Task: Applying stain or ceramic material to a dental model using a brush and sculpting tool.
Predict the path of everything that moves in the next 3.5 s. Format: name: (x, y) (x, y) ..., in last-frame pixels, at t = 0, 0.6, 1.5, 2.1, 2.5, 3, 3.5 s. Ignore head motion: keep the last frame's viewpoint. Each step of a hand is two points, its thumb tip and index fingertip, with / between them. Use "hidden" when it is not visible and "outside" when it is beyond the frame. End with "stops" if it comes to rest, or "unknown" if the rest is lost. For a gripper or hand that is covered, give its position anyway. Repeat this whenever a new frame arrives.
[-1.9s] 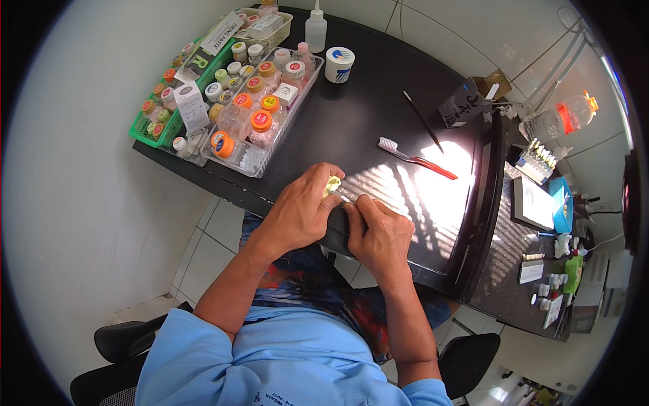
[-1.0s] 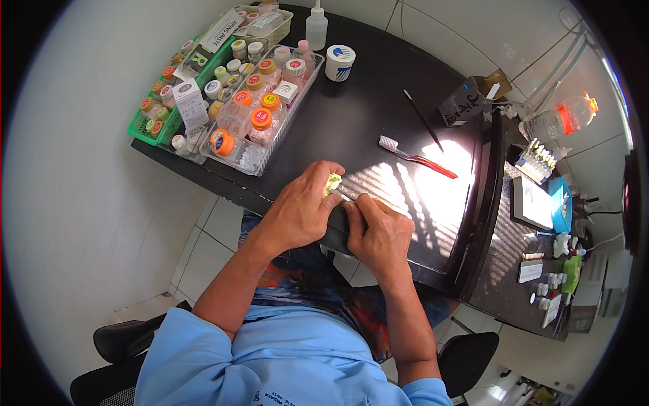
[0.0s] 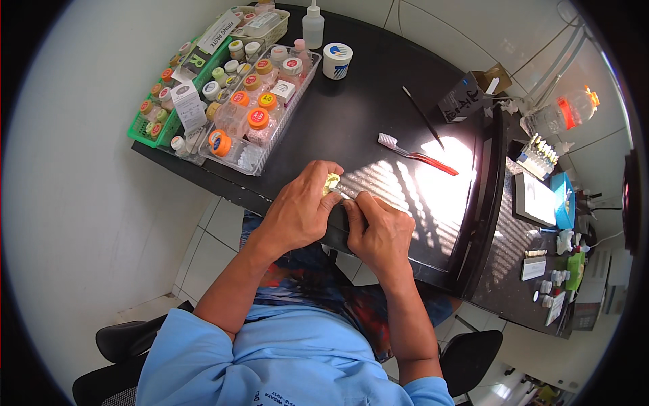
yellow dental model: (331, 183) (327, 186) (310, 180) (314, 178) (313, 176) (315, 177) (317, 180)
metal sculpting knife: (345, 196) (345, 195) (357, 183) (347, 199) (335, 201) stops
left hand: (335, 193)/(336, 171) (337, 193)/(334, 172) (318, 206)/(321, 160) (326, 207)/(327, 161) (324, 201)/(327, 159) (325, 200)/(328, 162) (326, 202)/(331, 165)
right hand: (348, 200)/(361, 212) (350, 201)/(362, 214) (364, 201)/(365, 186) (348, 203)/(352, 202) (340, 208)/(342, 209) stops

